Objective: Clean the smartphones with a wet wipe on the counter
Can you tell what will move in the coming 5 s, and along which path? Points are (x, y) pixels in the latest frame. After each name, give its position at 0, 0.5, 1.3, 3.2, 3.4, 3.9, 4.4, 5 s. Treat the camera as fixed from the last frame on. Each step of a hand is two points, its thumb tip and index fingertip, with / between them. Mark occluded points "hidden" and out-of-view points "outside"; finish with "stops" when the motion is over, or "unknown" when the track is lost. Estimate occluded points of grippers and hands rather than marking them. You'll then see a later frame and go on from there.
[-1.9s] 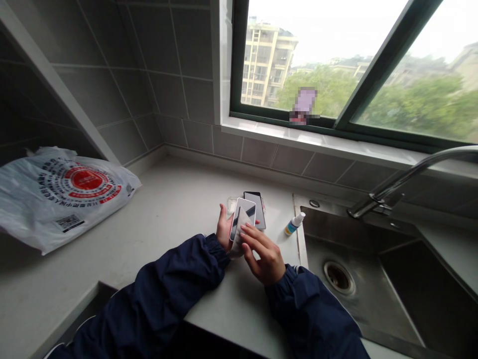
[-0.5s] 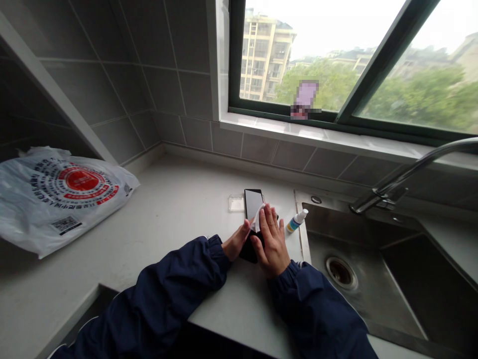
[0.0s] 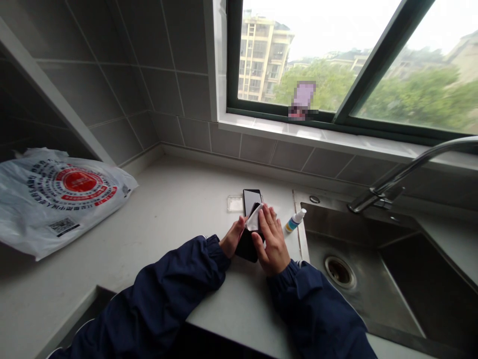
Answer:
lilac smartphone: (252, 238) (248, 225) (238, 218) (254, 240) (250, 236) (243, 219) (236, 212) (241, 219)
white wet wipe: (256, 219) (252, 221) (241, 226) (253, 218) (251, 219) (247, 222) (240, 225) (239, 224)
left hand: (243, 215)/(264, 212) (234, 206)/(254, 204) (219, 202)/(245, 204) (245, 216)/(262, 207) (242, 213)/(263, 205) (229, 201)/(251, 200) (219, 198)/(244, 200) (224, 202)/(249, 206)
right hand: (255, 233)/(261, 210) (256, 234)/(249, 219) (242, 256)/(234, 238) (255, 231)/(257, 209) unknown

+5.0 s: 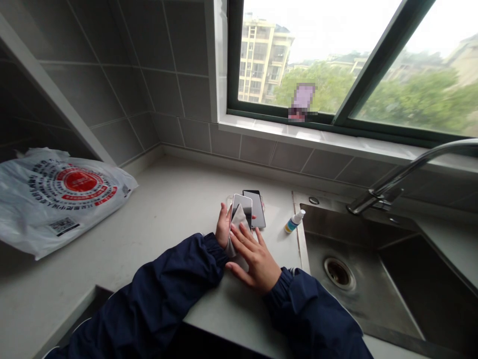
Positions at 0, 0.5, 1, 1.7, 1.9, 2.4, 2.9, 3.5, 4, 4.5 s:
lilac smartphone: (240, 219) (237, 214) (237, 216) (250, 223) (252, 233) (254, 241) (250, 234) (247, 225) (228, 208) (255, 231)
white wet wipe: (238, 224) (241, 228) (237, 229) (248, 219) (253, 214) (255, 219) (254, 220) (253, 221) (235, 228) (261, 214)
left hand: (224, 203)/(249, 207) (218, 200)/(243, 199) (219, 202)/(243, 205) (232, 212)/(254, 211) (238, 219)/(257, 212) (246, 223)/(263, 208) (240, 218)/(261, 208) (234, 212)/(252, 204) (212, 197)/(234, 196) (247, 224)/(262, 214)
right hand: (230, 264)/(229, 234) (243, 247)/(235, 231) (232, 261)/(227, 236) (238, 248)/(239, 222) (241, 243)/(247, 216) (247, 237)/(257, 210) unknown

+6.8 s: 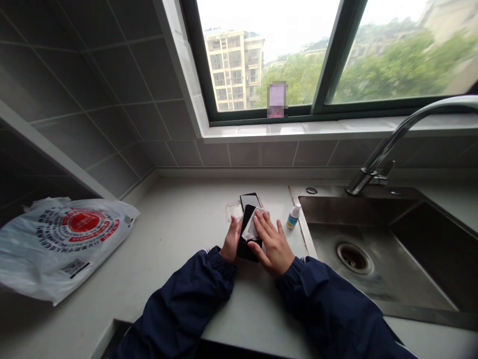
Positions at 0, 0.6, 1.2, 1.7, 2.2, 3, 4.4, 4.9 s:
lilac smartphone: (250, 234) (239, 224) (246, 217) (253, 212) (244, 215) (234, 217) (237, 224) (230, 222)
white wet wipe: (252, 225) (250, 224) (255, 218) (262, 239) (257, 245) (251, 251) (239, 238) (234, 239)
left hand: (236, 214)/(257, 211) (222, 210)/(246, 207) (233, 213)/(238, 204) (237, 211)/(238, 213) (223, 210)/(240, 203) (211, 209)/(238, 205) (217, 213)/(245, 217) (210, 214)/(235, 213)
right hand: (251, 242)/(254, 216) (251, 248)/(243, 230) (261, 237)/(254, 220) (267, 224)/(261, 219) (259, 230)/(254, 230) (254, 235)/(251, 234) (234, 279)/(229, 244) (237, 274)/(228, 248)

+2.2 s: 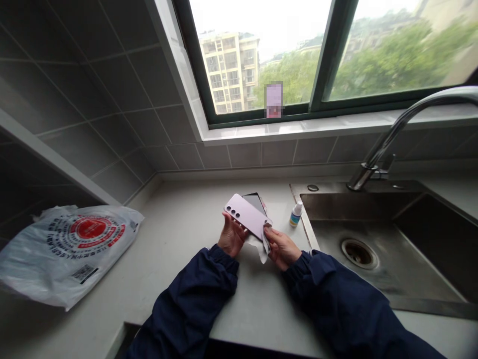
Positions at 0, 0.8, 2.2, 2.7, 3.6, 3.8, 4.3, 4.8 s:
lilac smartphone: (247, 215) (238, 217) (240, 225) (234, 223) (255, 248) (254, 244) (248, 234) (257, 251)
white wet wipe: (261, 244) (256, 251) (243, 238) (239, 239) (255, 214) (254, 223) (248, 221) (256, 227)
left hand: (226, 211)/(242, 204) (214, 211)/(241, 205) (221, 214)/(249, 217) (213, 216)/(238, 214) (247, 220)/(262, 216) (244, 221)/(262, 218) (229, 215)/(256, 219) (250, 221)/(268, 215)
right hand: (263, 229)/(258, 230) (258, 234)/(255, 234) (240, 279)/(234, 245) (243, 273)/(232, 248) (250, 253)/(254, 221) (246, 259)/(249, 225) (246, 260)/(240, 234) (252, 250)/(257, 218)

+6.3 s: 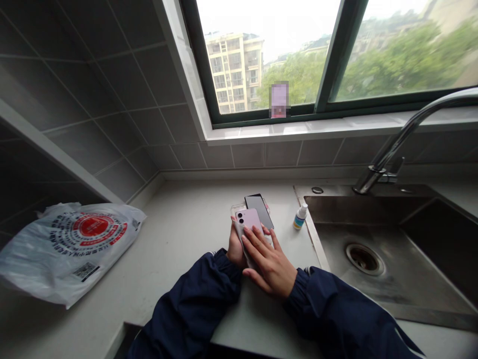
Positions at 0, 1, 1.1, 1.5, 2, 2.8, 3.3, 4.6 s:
lilac smartphone: (251, 236) (256, 247) (258, 251) (258, 252) (258, 251) (254, 242) (258, 249) (257, 249)
white wet wipe: (255, 239) (256, 219) (258, 216) (256, 218) (259, 217) (255, 221) (261, 222) (264, 223)
left hand: (233, 216)/(261, 228) (243, 220)/(265, 216) (248, 222)/(269, 216) (247, 222)/(266, 218) (247, 222)/(268, 216) (240, 219)/(262, 221) (249, 221)/(270, 217) (250, 220)/(271, 218)
right hand: (245, 270)/(242, 237) (250, 257)/(255, 226) (252, 253)/(258, 222) (249, 258)/(255, 225) (253, 251)/(259, 222) (248, 263)/(250, 230) (255, 250)/(259, 220) (260, 248)/(261, 219)

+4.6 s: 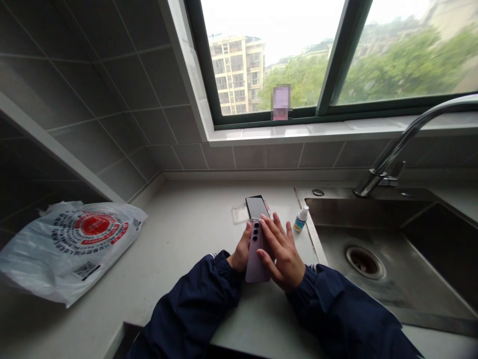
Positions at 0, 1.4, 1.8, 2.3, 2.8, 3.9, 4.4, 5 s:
lilac smartphone: (258, 250) (244, 233) (239, 229) (241, 232) (240, 231) (243, 233) (245, 234) (242, 230)
white wet wipe: (265, 224) (248, 227) (241, 240) (245, 234) (245, 234) (242, 240) (243, 242) (248, 233)
left hand: (252, 221)/(273, 219) (228, 214)/(252, 216) (222, 216)/(246, 217) (224, 217)/(247, 217) (222, 218)/(246, 218) (226, 219)/(252, 222) (228, 217)/(253, 223) (228, 213)/(251, 216)
right hand: (261, 249)/(263, 220) (254, 256)/(248, 234) (257, 258)/(242, 248) (257, 258)/(245, 239) (257, 255)/(244, 241) (254, 259)/(241, 247) (251, 260)/(240, 248) (257, 253)/(246, 241)

